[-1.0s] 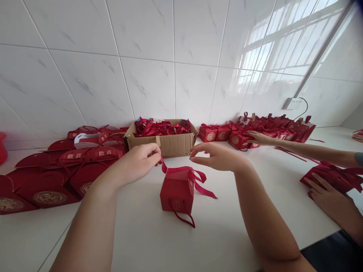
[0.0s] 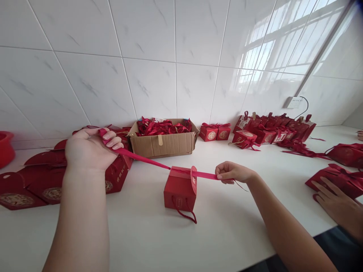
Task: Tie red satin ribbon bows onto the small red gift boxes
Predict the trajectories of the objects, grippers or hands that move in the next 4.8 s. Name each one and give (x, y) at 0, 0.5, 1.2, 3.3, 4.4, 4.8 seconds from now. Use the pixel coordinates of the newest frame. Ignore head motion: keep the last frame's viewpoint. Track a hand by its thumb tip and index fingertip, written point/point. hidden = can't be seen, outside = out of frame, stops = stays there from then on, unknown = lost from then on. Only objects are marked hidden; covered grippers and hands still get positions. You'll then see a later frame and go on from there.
small red gift box with cord handle: (180, 190) (180, 190) (175, 194) (194, 191) (192, 199) (192, 199)
red satin ribbon: (169, 168) (182, 171) (173, 173) (189, 171) (189, 175) (189, 176)
left hand: (103, 133)/(98, 134) (141, 149)/(131, 153) (110, 116)/(115, 121) (163, 133)/(163, 122) (163, 129)/(160, 121) (171, 133)/(166, 120)
right hand: (217, 178)/(220, 181) (231, 171)/(242, 176) (243, 111)/(210, 130) (215, 128)/(209, 122) (221, 120)/(216, 123) (211, 126)/(207, 127)

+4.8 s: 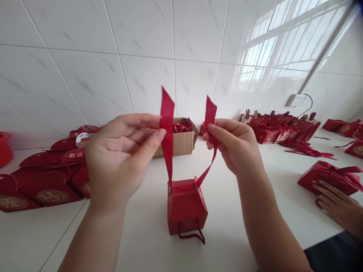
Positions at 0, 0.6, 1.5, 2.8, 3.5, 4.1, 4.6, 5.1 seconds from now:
small red gift box with cord handle: (187, 206) (183, 209) (182, 210) (183, 215) (187, 207) (190, 213) (190, 209) (191, 210)
red satin ribbon: (184, 181) (185, 151) (181, 142) (183, 149) (186, 191) (189, 193) stops
left hand: (164, 133)/(158, 119) (180, 156)/(146, 97) (178, 149)/(143, 95) (170, 140)/(167, 119) (129, 206)/(134, 194) (184, 198)/(185, 189) (182, 198)/(170, 188) (187, 201)/(181, 201)
right hand: (209, 126)/(204, 127) (192, 143)/(183, 143) (186, 147)/(180, 150) (208, 145)/(200, 147) (240, 191)/(238, 198) (194, 213)/(184, 180) (198, 197)/(202, 185) (201, 190)/(213, 199)

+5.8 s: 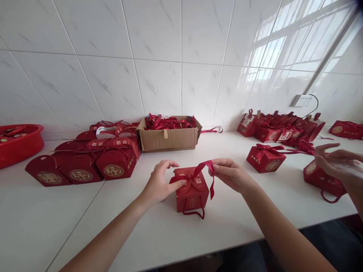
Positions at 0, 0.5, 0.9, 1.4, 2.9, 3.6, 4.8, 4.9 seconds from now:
small red gift box with cord handle: (191, 190) (192, 194) (191, 192) (191, 193) (191, 197) (186, 205) stops
red satin ribbon: (196, 174) (192, 171) (190, 175) (188, 174) (189, 177) (191, 188) (186, 194) (186, 194)
left hand: (186, 180)/(180, 169) (189, 165)/(189, 171) (180, 175)/(175, 181) (182, 165)/(188, 171) (185, 175)/(188, 178) (187, 184)/(189, 183) (181, 185)/(187, 188) (181, 184)/(186, 187)
right hand: (213, 166)/(209, 170) (194, 171)/(191, 173) (192, 171)/(191, 178) (188, 178)/(187, 185) (191, 177)/(189, 184) (195, 179)/(191, 184) (199, 190)/(184, 193) (199, 191)/(184, 194)

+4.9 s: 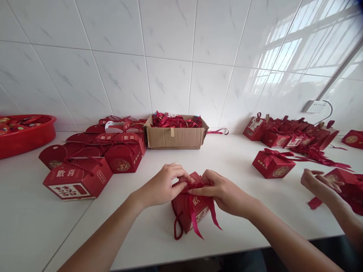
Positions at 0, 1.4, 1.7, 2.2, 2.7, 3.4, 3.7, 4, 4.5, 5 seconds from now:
red satin ribbon: (192, 193) (192, 194) (191, 193) (192, 195) (192, 194) (195, 190) (197, 189) (198, 186) stops
left hand: (187, 183)/(192, 186) (187, 186)/(190, 188) (188, 185)/(190, 187) (190, 187)/(186, 191) (191, 182)/(182, 185) (200, 182)/(193, 188) (199, 185)/(192, 188) (197, 177)/(180, 186) (199, 185)/(179, 187) (198, 181)/(179, 186)
right hand: (204, 191)/(189, 193) (201, 194)/(187, 195) (200, 195)/(187, 196) (203, 194)/(188, 198) (205, 194)/(189, 199) (202, 177)/(204, 176) (202, 176)/(207, 177) (203, 175)/(206, 175) (206, 175)/(213, 173) (205, 174)/(211, 172)

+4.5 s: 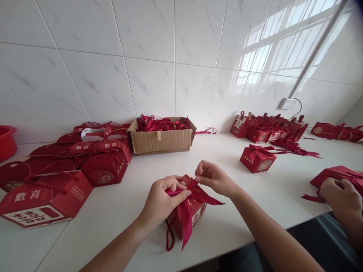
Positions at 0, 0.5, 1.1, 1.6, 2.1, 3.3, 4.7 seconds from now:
small red gift box with cord handle: (187, 209) (186, 210) (187, 210) (187, 210) (189, 209) (186, 211) (237, 135)
red satin ribbon: (190, 193) (190, 193) (190, 193) (189, 194) (189, 192) (186, 197) (239, 129)
left hand: (189, 191)/(168, 196) (187, 188)/(167, 195) (189, 195)/(185, 192) (189, 192)/(182, 198) (187, 188)/(182, 193) (171, 170)/(167, 190) (185, 196)/(185, 183)
right hand: (195, 180)/(202, 176) (194, 178)/(200, 176) (199, 175)/(200, 175) (195, 177)/(204, 186) (201, 168)/(200, 176) (185, 197)/(182, 193) (213, 168)/(212, 162)

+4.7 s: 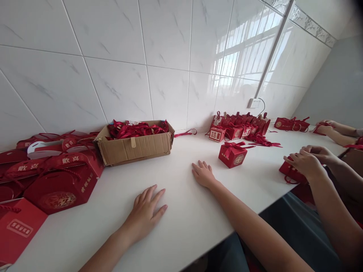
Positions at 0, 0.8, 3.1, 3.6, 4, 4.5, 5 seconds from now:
small red gift box with cord handle: (18, 229) (18, 229) (157, 169) (158, 171) (158, 171) (153, 156) (153, 156)
red satin ribbon: hidden hidden hidden hidden (157, 114) (177, 122) (152, 135)
left hand: (165, 205)/(165, 190) (166, 204)/(166, 190) (155, 183)/(150, 162) (155, 188)/(142, 163) (154, 188)/(143, 163) (139, 123)/(143, 121) (144, 138)/(141, 154)
right hand: (194, 170)/(193, 164) (214, 162)/(219, 161) (212, 167)/(217, 163) (146, 121)/(151, 133) (164, 106)/(159, 113) (179, 106)/(173, 112) (169, 125)/(172, 127)

